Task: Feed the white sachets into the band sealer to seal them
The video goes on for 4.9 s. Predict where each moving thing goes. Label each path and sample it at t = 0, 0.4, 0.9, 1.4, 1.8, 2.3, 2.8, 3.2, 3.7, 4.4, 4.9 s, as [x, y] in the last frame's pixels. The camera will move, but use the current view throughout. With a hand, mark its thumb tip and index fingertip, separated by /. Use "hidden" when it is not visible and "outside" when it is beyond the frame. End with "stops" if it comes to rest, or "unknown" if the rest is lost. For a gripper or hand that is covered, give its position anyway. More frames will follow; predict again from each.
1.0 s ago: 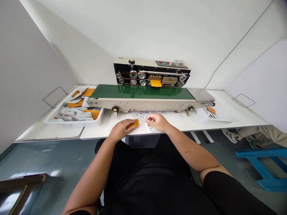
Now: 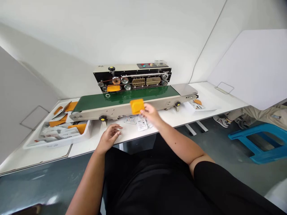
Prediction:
orange sachet: [137, 106] [172, 81] [162, 82] [153, 84] [153, 84] [153, 84] [153, 84] [153, 84] [153, 84] [153, 84] hidden
white sachet: hidden hidden hidden hidden hidden [124, 138] [126, 136] [127, 136] [157, 94] [158, 85] [158, 85]
white sachet: hidden hidden hidden hidden hidden hidden hidden hidden [116, 127] [120, 127] [161, 81]
left hand: [120, 132]/[118, 127] [121, 131]/[120, 126] [122, 131]/[121, 127] [126, 133]/[126, 127] [126, 133]/[125, 125] [129, 147]/[130, 130] [126, 136]/[131, 132] [124, 134]/[126, 131] [116, 130]/[115, 130] [120, 131]/[118, 134] [124, 134]/[123, 132]
right hand: [140, 111]/[141, 107] [174, 81]/[176, 80] [165, 82]/[167, 81] [135, 135]/[132, 126] [126, 141]/[123, 129] [130, 139]/[126, 140] [129, 141]/[126, 132] [135, 141]/[128, 132] [162, 95]/[160, 96] [146, 107]/[143, 103] [164, 86]/[163, 86]

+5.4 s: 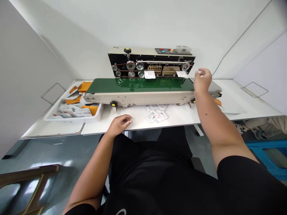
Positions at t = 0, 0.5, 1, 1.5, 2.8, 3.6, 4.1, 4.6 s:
white sachet: hidden hidden [139, 123] [122, 114] [177, 75] stops
white sachet: hidden hidden hidden hidden [148, 122] [183, 93] [187, 74] [176, 74]
left hand: [132, 121]/[131, 119] [137, 128]/[138, 117] [135, 127]/[138, 121] [122, 117]/[119, 116] [138, 127]/[138, 115] [138, 128]/[139, 116] [137, 128]/[138, 117] [137, 132]/[140, 125]
right hand: [194, 74]/[191, 76] [145, 125]/[146, 113] [142, 131]/[143, 115] [139, 126]/[139, 116] [154, 121]/[150, 113] [185, 93]/[187, 92] [191, 77]/[190, 77] [146, 133]/[141, 119]

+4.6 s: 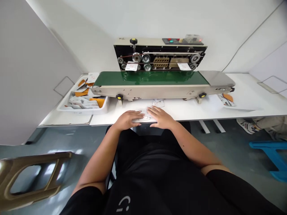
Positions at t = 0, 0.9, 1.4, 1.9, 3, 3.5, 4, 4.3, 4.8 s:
white sachet: [146, 116] [174, 109] [200, 66] [124, 74] stops
white sachet: hidden [140, 111] [140, 111] [136, 106] [194, 64] [99, 71] stops
left hand: [141, 126]/[145, 118] [136, 114]/[138, 112] [136, 114]/[138, 112] [133, 112]/[135, 111] [136, 116]/[138, 115] [137, 117]/[139, 116] [142, 121]/[143, 108] [142, 125]/[146, 112] [142, 124]/[144, 113]
right hand: [150, 127]/[145, 113] [171, 106]/[170, 100] [204, 68]/[207, 62] [145, 113]/[145, 109] [201, 64]/[205, 62] [155, 108]/[157, 100] [143, 120]/[138, 111] [150, 126]/[145, 112] [163, 114]/[161, 113]

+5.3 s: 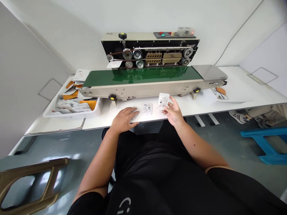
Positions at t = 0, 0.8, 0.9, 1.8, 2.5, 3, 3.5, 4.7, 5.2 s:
white sachet: [164, 101] [218, 60] [218, 51] [62, 64] stops
white sachet: [147, 109] [147, 109] [147, 109] [147, 109] [165, 104] [163, 99] [187, 62] [151, 66] [151, 66]
white sachet: [135, 116] [135, 116] [135, 116] [135, 116] [135, 116] [135, 116] [135, 116] [197, 51] [184, 62]
left hand: [138, 122]/[139, 112] [137, 122]/[139, 111] [137, 122]/[139, 111] [136, 122]/[139, 111] [137, 122]/[139, 113] [136, 122]/[139, 113] [136, 122]/[139, 112] [124, 111]/[125, 109] [126, 111]/[126, 111]
right hand: [164, 107]/[168, 97] [198, 70]/[204, 71] [201, 61]/[205, 62] [191, 62]/[192, 55] [166, 101]/[165, 103] [169, 98]/[168, 98] [194, 63]/[189, 61] [196, 60]/[192, 63] [191, 67]/[185, 65]

